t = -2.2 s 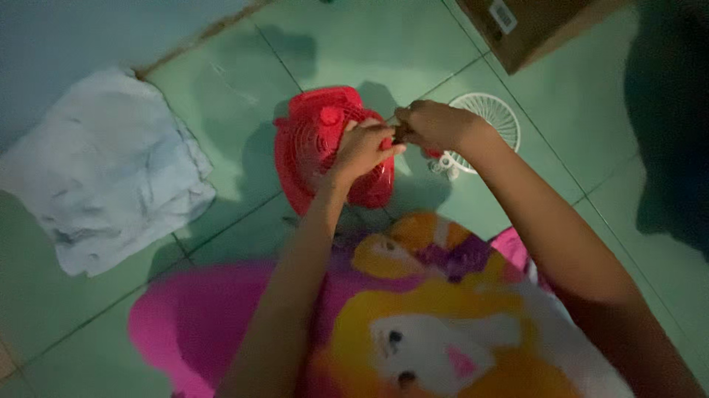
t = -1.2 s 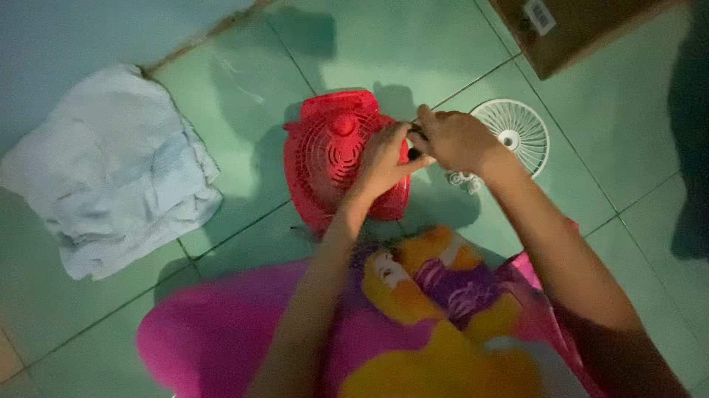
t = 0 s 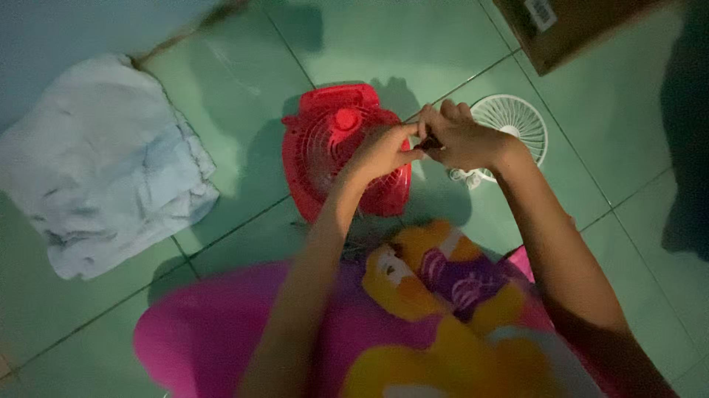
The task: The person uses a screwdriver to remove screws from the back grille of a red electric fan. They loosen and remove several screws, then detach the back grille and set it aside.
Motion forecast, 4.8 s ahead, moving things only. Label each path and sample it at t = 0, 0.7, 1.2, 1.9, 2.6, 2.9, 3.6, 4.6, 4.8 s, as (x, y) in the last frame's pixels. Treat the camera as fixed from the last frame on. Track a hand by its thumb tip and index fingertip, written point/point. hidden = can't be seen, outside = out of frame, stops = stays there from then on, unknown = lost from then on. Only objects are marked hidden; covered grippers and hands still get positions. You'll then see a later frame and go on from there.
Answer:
red electric fan: (346, 153) (347, 150) (348, 153) (347, 148) (349, 149) (345, 155) (353, 150) (354, 110) (366, 64)
black and yellow screwdriver: (430, 143) (428, 146) (427, 142) (418, 144) (416, 136) (422, 145) (421, 150) (490, 128) (485, 145)
left hand: (423, 157)/(419, 134) (426, 158)/(416, 136) (433, 149)/(417, 131) (417, 163)/(408, 149) (420, 151)/(412, 114) (443, 149)/(422, 124) (375, 132)/(351, 100) (340, 51)/(326, 35) (346, 34)/(346, 0)
right hand: (427, 156)/(428, 134) (427, 161)/(422, 146) (423, 117)/(462, 148) (416, 161)/(416, 150) (409, 155)/(420, 127) (428, 144)/(433, 123) (420, 153)/(439, 124) (501, 138)/(503, 136) (494, 159)/(502, 146)

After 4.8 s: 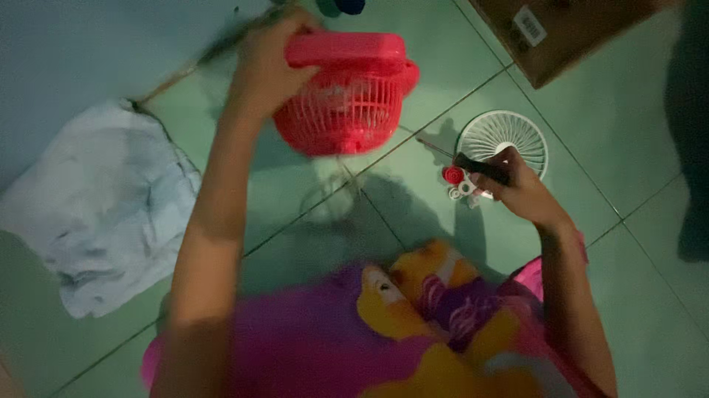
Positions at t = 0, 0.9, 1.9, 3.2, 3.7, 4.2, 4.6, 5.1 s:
red electric fan: (343, 94) (306, 107) (311, 117) (278, 114) (274, 110) stops
black and yellow screwdriver: (468, 164) (448, 152) (430, 141) (425, 132) stops
left hand: (319, 70)/(316, 40) (287, 170)/(303, 147) (294, 178)/(306, 160) (287, 198)/(268, 145) (367, 211)/(361, 185) (407, 184)/(424, 160) (430, 166)/(445, 144) (435, 181)/(438, 176)
right hand: (477, 177)/(485, 163) (441, 157)/(444, 157) (420, 146)/(427, 142) (367, 120)/(368, 109) (399, 112)/(398, 113) (516, 186)/(513, 185) (505, 197)/(504, 194) (492, 186)/(492, 185)

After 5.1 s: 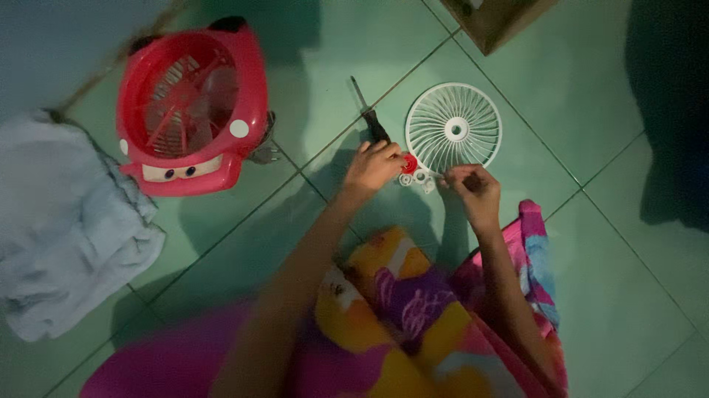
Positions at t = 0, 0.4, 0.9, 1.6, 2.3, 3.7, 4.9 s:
black and yellow screwdriver: (372, 121) (372, 121) (372, 121) (372, 121) (498, 111) (440, 150) (353, 144)
left hand: (395, 172)/(398, 166) (394, 167)/(401, 159) (397, 165)/(401, 160) (294, 175)/(297, 174) (353, 189)/(358, 188) (370, 166)/(372, 142) (274, 142)/(247, 111)
right hand: (451, 175)/(452, 174) (445, 176)/(445, 173) (447, 177)/(448, 173) (437, 126)/(433, 127) (505, 118)/(496, 116) (439, 153)/(438, 151) (398, 170)/(395, 167)

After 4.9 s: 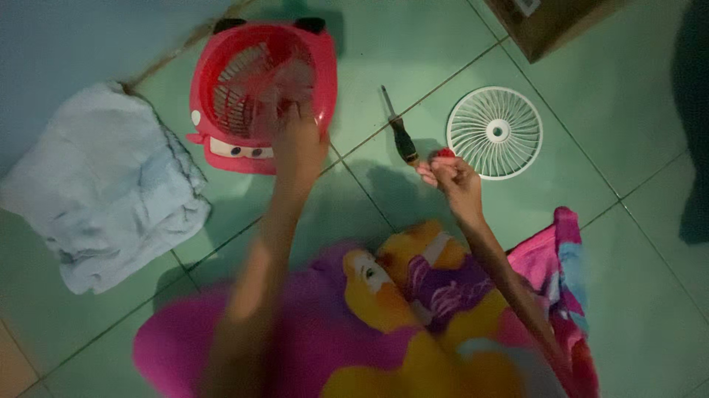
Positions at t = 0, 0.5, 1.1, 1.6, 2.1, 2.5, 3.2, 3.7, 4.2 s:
red electric fan: (264, 95) (300, 120) (308, 135) (307, 138) (308, 137) (307, 139) (295, 138) (264, 150) (275, 170)
black and yellow screwdriver: (400, 130) (400, 130) (400, 130) (400, 130) (400, 130) (401, 135) (388, 148) (308, 152) (290, 212)
left hand: (324, 133)/(302, 102) (354, 168)/(329, 159) (277, 140)/(247, 110) (259, 130)/(226, 111) (257, 129)/(226, 112) (254, 141)/(225, 121) (248, 139)/(212, 119) (199, 136)/(206, 131) (174, 154)/(195, 144)
right hand: (440, 166)/(435, 164) (486, 165)/(483, 161) (517, 156)/(524, 153) (500, 139)/(511, 135) (500, 147)/(504, 137) (392, 152)/(416, 132) (376, 162)/(395, 149) (324, 181)/(320, 132) (324, 209)/(324, 173)

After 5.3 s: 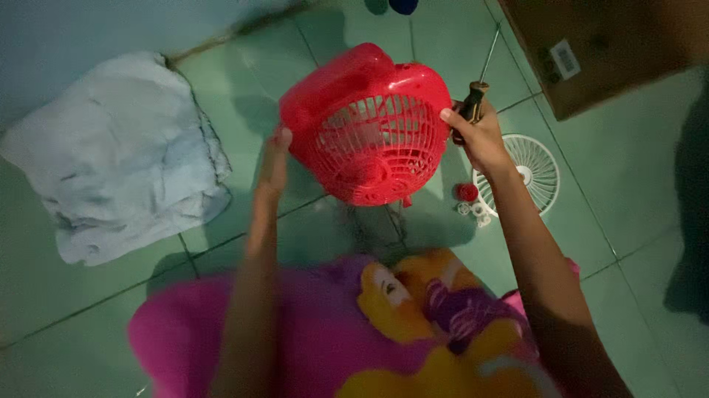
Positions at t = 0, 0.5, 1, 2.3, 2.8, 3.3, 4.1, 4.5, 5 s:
red electric fan: (366, 127) (341, 119) (327, 130) (362, 163) (369, 170) (369, 170) (365, 169) stops
black and yellow screwdriver: (474, 97) (431, 72) (425, 191) (445, 164) (452, 175) (434, 183) (436, 171) (433, 172) (428, 174)
left hand: (287, 132)/(298, 120) (300, 71)/(289, 72) (271, 152)/(260, 148) (399, 167)/(361, 112) (410, 173)/(370, 125) (411, 172)/(369, 122) (408, 170)/(369, 118) (406, 172)/(371, 116) (403, 164)/(383, 117)
right hand: (444, 109)/(457, 104) (413, 80)/(428, 84) (437, 185)/(437, 178) (430, 163)/(450, 152) (432, 176)/(451, 167) (428, 165)/(454, 170) (425, 183)/(435, 172) (416, 176)/(443, 173) (426, 180)/(424, 156)

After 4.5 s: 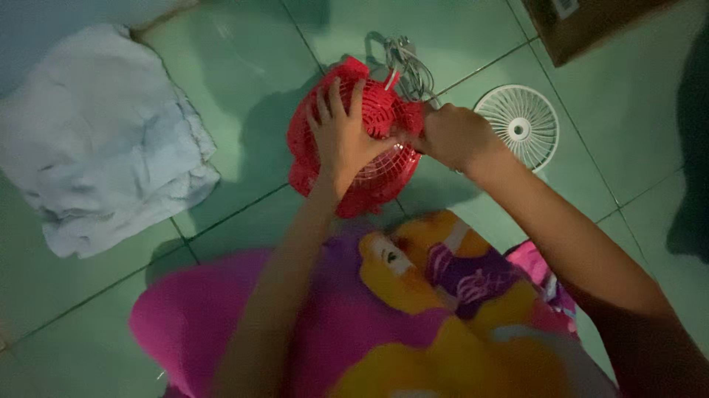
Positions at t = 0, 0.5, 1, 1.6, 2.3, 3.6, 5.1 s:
black and yellow screwdriver: (429, 138) (425, 141) (430, 138) (436, 134) (429, 141) (433, 148) (436, 153)
left hand: (401, 139)/(359, 78) (397, 131)/(373, 79) (427, 142)/(415, 127) (437, 151)/(424, 135) (441, 149)/(425, 123) (396, 124)/(389, 102) (440, 162)/(438, 123)
right hand: (411, 142)/(440, 137) (423, 147)/(419, 121) (406, 112)/(424, 97) (443, 147)/(429, 120) (438, 136)/(438, 120) (448, 144)/(454, 115) (436, 153)/(441, 123)

